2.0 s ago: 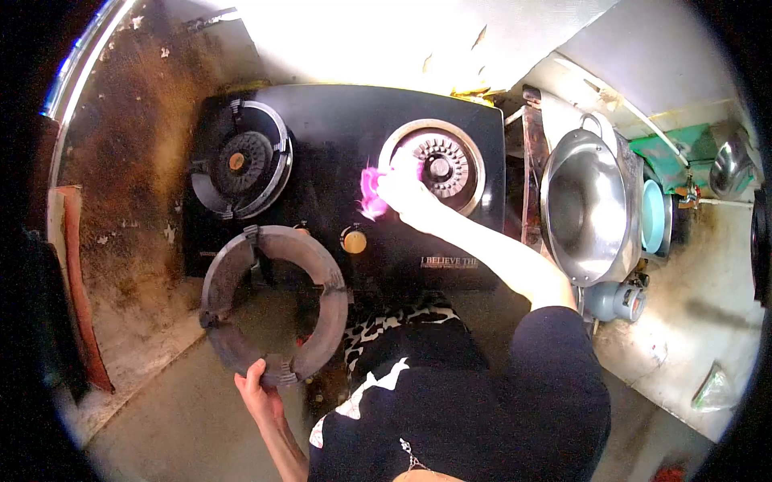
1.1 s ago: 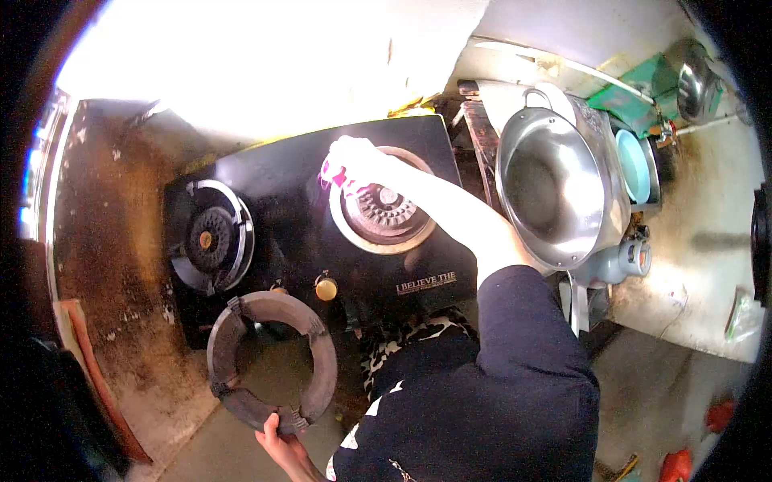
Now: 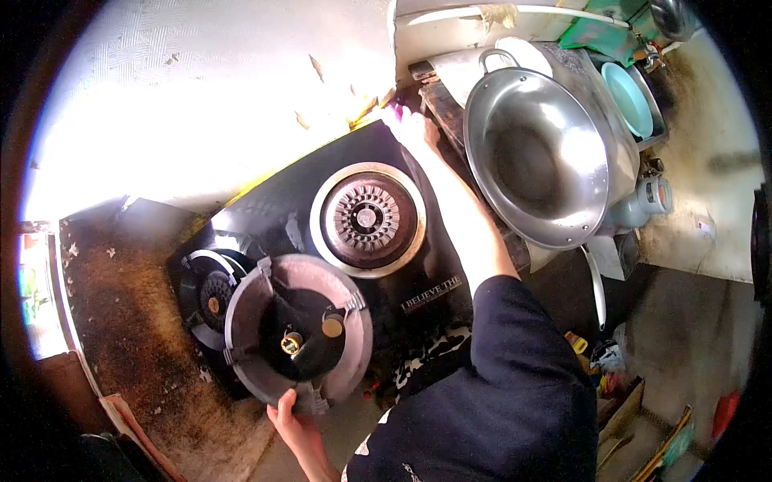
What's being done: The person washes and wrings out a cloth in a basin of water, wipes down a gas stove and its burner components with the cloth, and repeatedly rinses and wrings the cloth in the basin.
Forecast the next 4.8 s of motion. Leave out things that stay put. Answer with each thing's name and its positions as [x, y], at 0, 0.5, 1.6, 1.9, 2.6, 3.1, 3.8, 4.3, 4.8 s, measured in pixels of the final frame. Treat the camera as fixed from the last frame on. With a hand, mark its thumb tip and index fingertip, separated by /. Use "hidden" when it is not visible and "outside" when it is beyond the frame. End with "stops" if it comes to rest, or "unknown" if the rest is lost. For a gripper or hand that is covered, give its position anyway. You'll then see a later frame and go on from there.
magenta cleaning cloth: [397, 114] [458, 254] [439, 338] [578, 311] [690, 179] [656, 110] [614, 94] [614, 101] [616, 105]
grey metal pan support ring: [298, 333] [355, 230] [381, 221] [381, 221] [381, 221] [381, 221] hidden hidden hidden
left hand: [289, 394]/[279, 387] [342, 285]/[342, 279] [416, 376]/[419, 370] [563, 352]/[560, 342] [689, 205]/[681, 195] [651, 101]/[649, 104] [615, 88]/[616, 91] [615, 97]/[615, 101] [611, 98]/[610, 101]
right hand: [402, 110]/[411, 120] [473, 239]/[474, 252] [444, 331]/[446, 327] [586, 301]/[580, 299] [692, 176]/[691, 176] [661, 99]/[658, 101] [613, 98]/[611, 93] [607, 86]/[608, 94] [614, 80]/[611, 88]

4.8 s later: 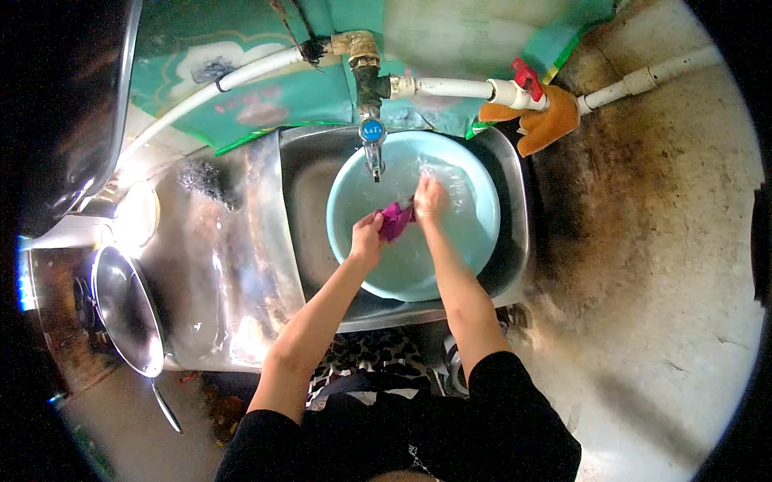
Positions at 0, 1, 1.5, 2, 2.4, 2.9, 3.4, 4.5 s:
magenta cleaning cloth: [394, 221] [385, 202] [384, 203] [385, 216] [388, 220] [389, 222] [376, 207] [375, 209]
right hand: [420, 169]/[420, 180] [378, 207]/[391, 219] [380, 211]/[393, 227] [379, 213]/[387, 214] [414, 182]/[419, 178] [399, 176]/[404, 186] [363, 202]/[375, 201] [382, 202]/[384, 203]

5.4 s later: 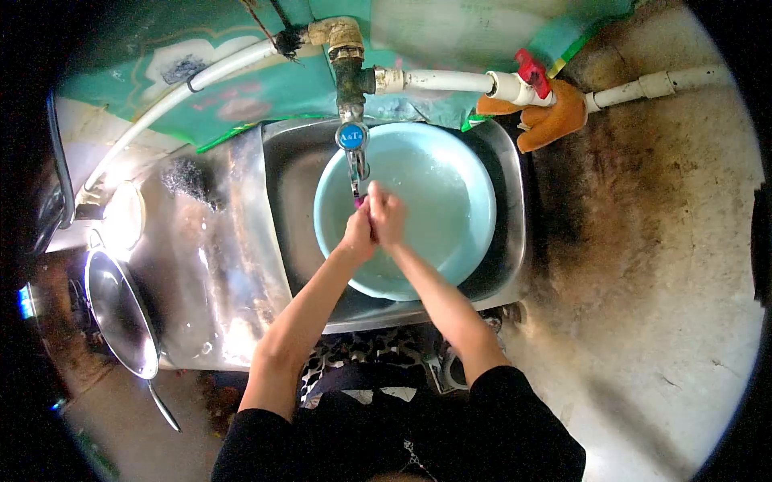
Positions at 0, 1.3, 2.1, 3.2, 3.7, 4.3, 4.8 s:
magenta cleaning cloth: [361, 202] [389, 217] [388, 207] [389, 227] [383, 210] [396, 208] [379, 252]
left hand: [368, 197]/[383, 200] [358, 193]/[361, 204] [376, 213]/[376, 221] [406, 240]/[396, 240] [387, 213]/[383, 210] [397, 226]/[388, 220] [329, 262]/[335, 256]
right hand: [372, 187]/[368, 208] [426, 208]/[418, 205] [396, 209]/[395, 205] [379, 206]/[371, 210] [377, 181]/[375, 182] [388, 179]/[392, 178] [428, 216]/[407, 205]

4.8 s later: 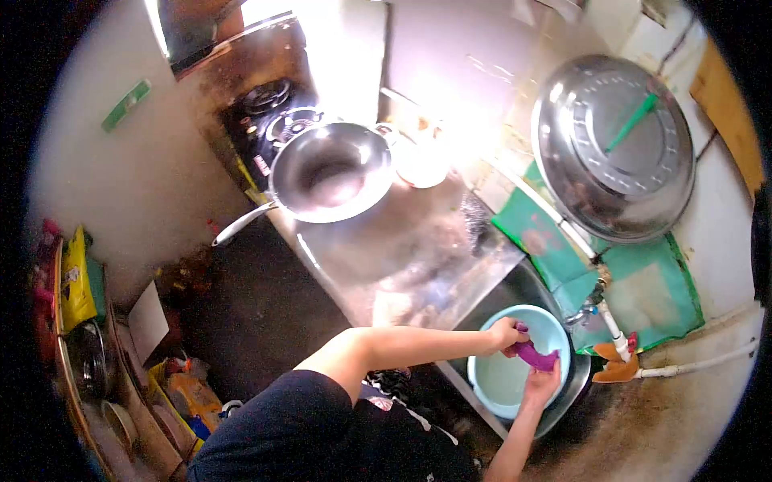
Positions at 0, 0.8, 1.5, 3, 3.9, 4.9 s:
magenta cleaning cloth: [536, 355] [168, 249] [185, 156] [285, 115] [296, 84] [276, 84]
black metal pan support ring: [265, 96] [265, 96] [265, 96] [265, 96] [264, 87] [217, 114]
left hand: [528, 337]/[526, 338] [157, 232]/[167, 231] [176, 151]/[189, 153] [216, 124]/[221, 129] [249, 93]/[250, 93] [200, 120]/[198, 124]
right hand: [562, 361]/[555, 351] [180, 222]/[182, 214] [189, 160]/[182, 167] [281, 115]/[287, 109] [295, 89]/[301, 81] [269, 83]/[278, 76]

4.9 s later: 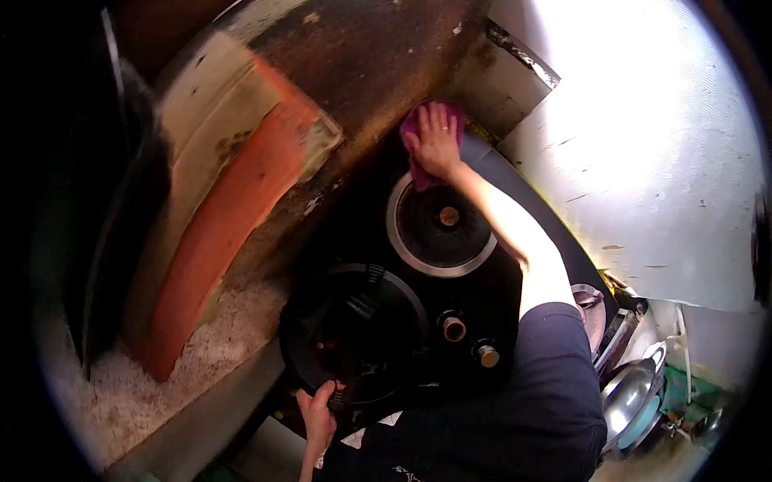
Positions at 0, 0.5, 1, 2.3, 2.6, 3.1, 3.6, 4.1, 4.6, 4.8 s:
magenta cleaning cloth: [431, 142] [329, 261] [353, 302] [308, 278] [297, 268] [402, 335] [455, 399] [354, 246] [376, 285] [420, 319]
black metal pan support ring: [353, 335] [339, 379] [342, 401] [340, 383] [337, 410] [341, 433] [335, 431] [332, 407] stops
left hand: [330, 382]/[318, 377] [323, 422]/[321, 417] [319, 435]/[315, 431] [318, 423]/[311, 420] [312, 443]/[302, 439] [313, 458]/[304, 451] [306, 455]/[300, 450] [308, 441]/[297, 437] [301, 433]/[296, 429] [300, 435]/[293, 430]
right hand: [405, 137]/[420, 109] [306, 274]/[300, 242] [358, 329]/[335, 303] [304, 287]/[300, 269] [305, 263]/[298, 238] [418, 355]/[415, 339] [465, 411]/[460, 401] [348, 247]/[365, 211] [373, 303]/[389, 274] [420, 315]/[446, 294]

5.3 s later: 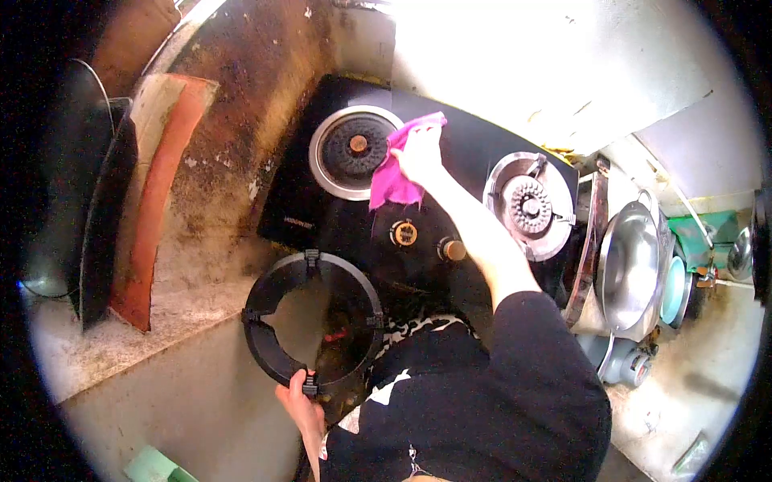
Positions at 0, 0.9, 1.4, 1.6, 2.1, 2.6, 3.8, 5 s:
magenta cleaning cloth: [401, 163] [380, 290] [402, 226] [429, 101] [382, 201] [336, 210] [290, 193] [317, 229]
black metal pan support ring: [314, 321] [315, 365] [312, 361] [311, 347] [309, 317] [305, 303] [293, 285] [312, 343]
left hand: [299, 370]/[292, 372] [299, 409]/[297, 407] [298, 406]/[290, 402] [297, 395]/[289, 390] [290, 367]/[288, 367] [284, 354]/[279, 354] [281, 340]/[275, 347] [294, 392]/[291, 393]
right hand: [396, 151]/[419, 129] [385, 305]/[381, 293] [404, 200]/[402, 187] [436, 133]/[437, 115] [387, 202]/[386, 195] [346, 208]/[343, 200] [311, 210]/[286, 216] [317, 260]/[305, 234]

